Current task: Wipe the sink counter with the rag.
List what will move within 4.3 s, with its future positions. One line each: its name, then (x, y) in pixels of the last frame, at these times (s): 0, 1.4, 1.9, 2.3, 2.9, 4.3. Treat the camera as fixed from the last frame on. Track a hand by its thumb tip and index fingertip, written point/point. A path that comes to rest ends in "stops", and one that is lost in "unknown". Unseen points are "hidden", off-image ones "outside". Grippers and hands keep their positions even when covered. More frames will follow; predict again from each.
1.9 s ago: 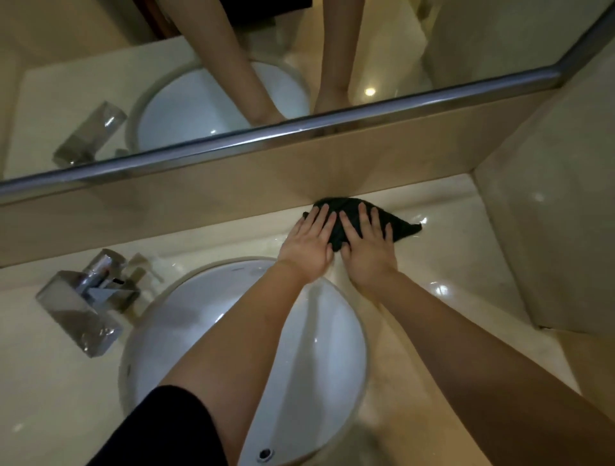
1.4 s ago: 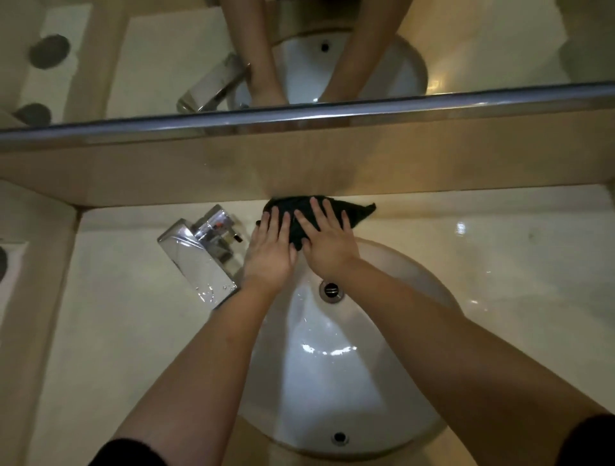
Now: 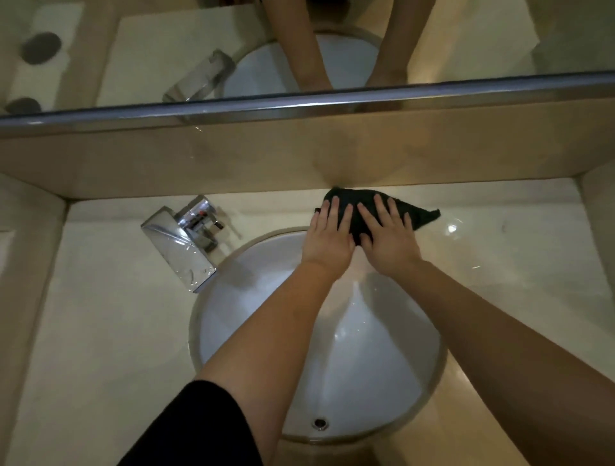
dark green rag: (370, 211) (179, 298) (145, 359) (203, 396) (300, 402) (325, 447)
left hand: (351, 230)/(346, 200) (186, 319)/(163, 291) (136, 390)/(122, 353) (216, 435)/(204, 389) (279, 403)/(283, 392) (279, 391)/(313, 389)
right hand: (363, 230)/(362, 200) (222, 305)/(192, 280) (167, 372)/(145, 354) (221, 428)/(208, 403) (322, 412)/(317, 405) (312, 444)/(337, 415)

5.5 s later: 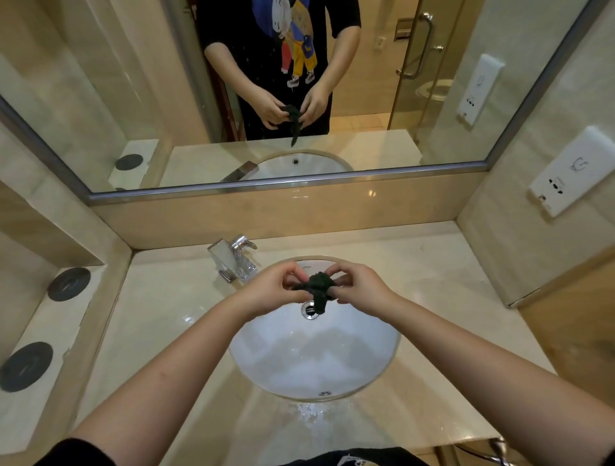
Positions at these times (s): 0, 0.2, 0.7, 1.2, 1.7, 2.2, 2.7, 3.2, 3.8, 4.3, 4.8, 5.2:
dark green rag: (318, 287) (316, 290) (312, 288) (310, 282) (308, 284) (313, 291) (310, 281) (312, 285) (312, 292) (312, 289) (306, 304) (312, 308)
left hand: (310, 298)/(305, 286) (312, 306)/(307, 292) (307, 299)/(309, 278) (299, 278)/(294, 278) (307, 275)/(298, 275) (295, 288)/(308, 276) (300, 268)/(296, 280) (307, 270)/(302, 295) (303, 312)/(305, 282) (315, 284)/(298, 304) (308, 289)/(299, 313) (298, 316)/(303, 316)
right hand: (330, 291)/(325, 280) (330, 288)/(324, 280) (316, 290)/(316, 285) (307, 302)/(319, 280) (317, 285)/(318, 278) (325, 297)/(309, 281) (315, 287)/(313, 288) (324, 291)/(316, 281) (310, 304)/(314, 304) (322, 296)/(329, 284) (330, 297)/(330, 295) (317, 316)/(312, 293)

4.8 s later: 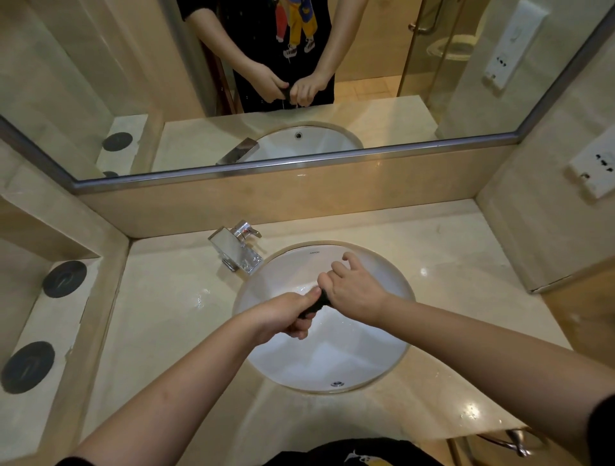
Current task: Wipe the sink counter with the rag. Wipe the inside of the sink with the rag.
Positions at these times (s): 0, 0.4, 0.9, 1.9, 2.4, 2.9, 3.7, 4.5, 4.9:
dark green rag: (318, 301) (324, 305) (329, 315) (373, 323) (326, 365) (263, 346) (375, 307) (249, 343) (252, 306)
left hand: (321, 286)/(311, 313) (310, 313)/(315, 314) (304, 316)/(308, 306) (267, 362)/(257, 343) (256, 362)/(257, 346) (253, 360)/(251, 339) (253, 362)/(253, 342) (243, 360)/(228, 341) (242, 359)/(228, 342)
right hand: (343, 291)/(343, 289) (330, 313)/(324, 288) (336, 313)/(334, 308) (375, 342)/(382, 332) (317, 385)/(326, 387) (254, 364)/(249, 351) (382, 325)/(381, 307) (244, 342)/(243, 329) (256, 306)/(256, 295)

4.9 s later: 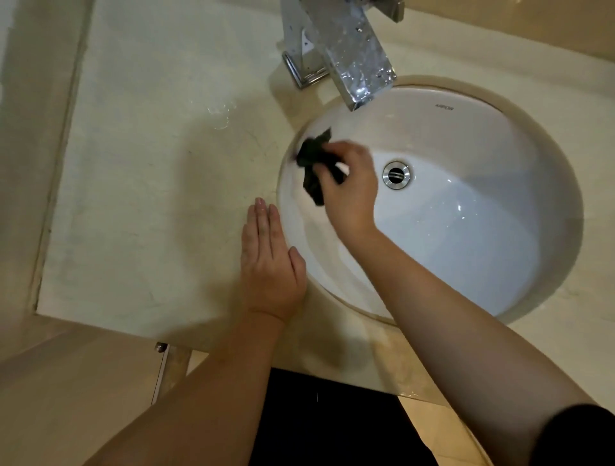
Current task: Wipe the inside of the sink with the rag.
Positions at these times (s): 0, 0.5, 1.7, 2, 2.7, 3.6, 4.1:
dark green rag: (316, 165) (287, 203) (544, 206) (518, 145) (365, 116) (564, 225) (438, 332)
left hand: (282, 243)/(266, 208) (281, 243)/(266, 208) (307, 225)/(298, 203) (307, 224)/(298, 202) (304, 222)/(299, 200) (304, 223)/(297, 200) (302, 248)/(305, 222)
right hand: (322, 168)/(328, 149) (284, 204)/(278, 192) (564, 227)/(552, 217) (541, 138)/(525, 136) (368, 102)/(365, 92) (580, 249)/(573, 229) (430, 368)/(447, 333)

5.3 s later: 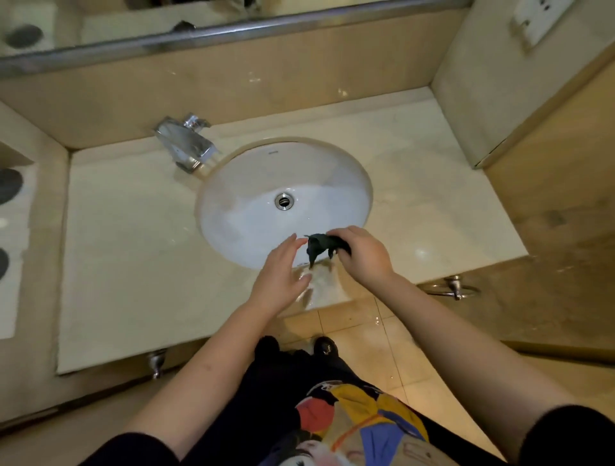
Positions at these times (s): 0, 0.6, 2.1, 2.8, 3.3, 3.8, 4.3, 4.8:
dark green rag: (325, 246) (278, 197) (256, 167) (268, 172) (260, 179) (254, 185) (256, 181) (263, 192)
left hand: (311, 273)/(305, 237) (284, 214)/(273, 197) (246, 159)/(250, 160) (243, 183)/(261, 149) (247, 174)/(238, 180) (256, 198)/(235, 202) (233, 176)/(244, 168) (255, 197)/(236, 203)
right hand: (342, 247)/(329, 232) (284, 197)/(282, 183) (275, 177)/(278, 181) (269, 185)/(264, 184) (270, 182)/(280, 174) (273, 183)/(276, 176) (248, 201)/(250, 201) (287, 208)/(286, 191)

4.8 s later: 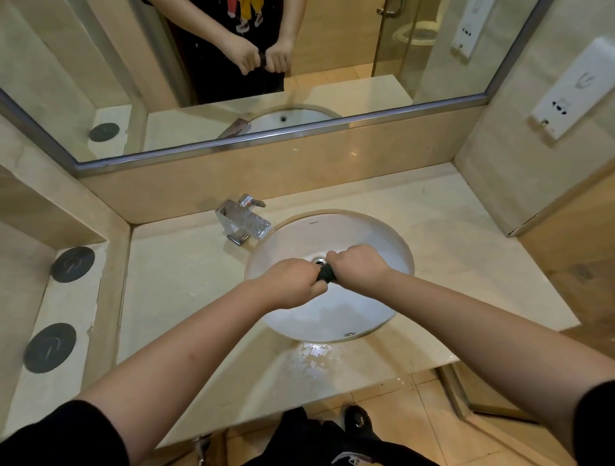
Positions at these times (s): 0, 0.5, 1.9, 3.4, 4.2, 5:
dark green rag: (326, 273) (322, 275) (322, 277) (425, 313) (392, 344) (272, 361)
left hand: (321, 278)/(304, 284) (325, 287)/(314, 290) (324, 279)/(322, 283) (346, 382)/(346, 358) (309, 397)/(307, 378) (201, 418)/(198, 395)
right hand: (345, 286)/(348, 272) (327, 271)/(333, 261) (336, 273)/(342, 265) (448, 359)/(425, 329) (385, 368)/(383, 352) (257, 401)/(263, 372)

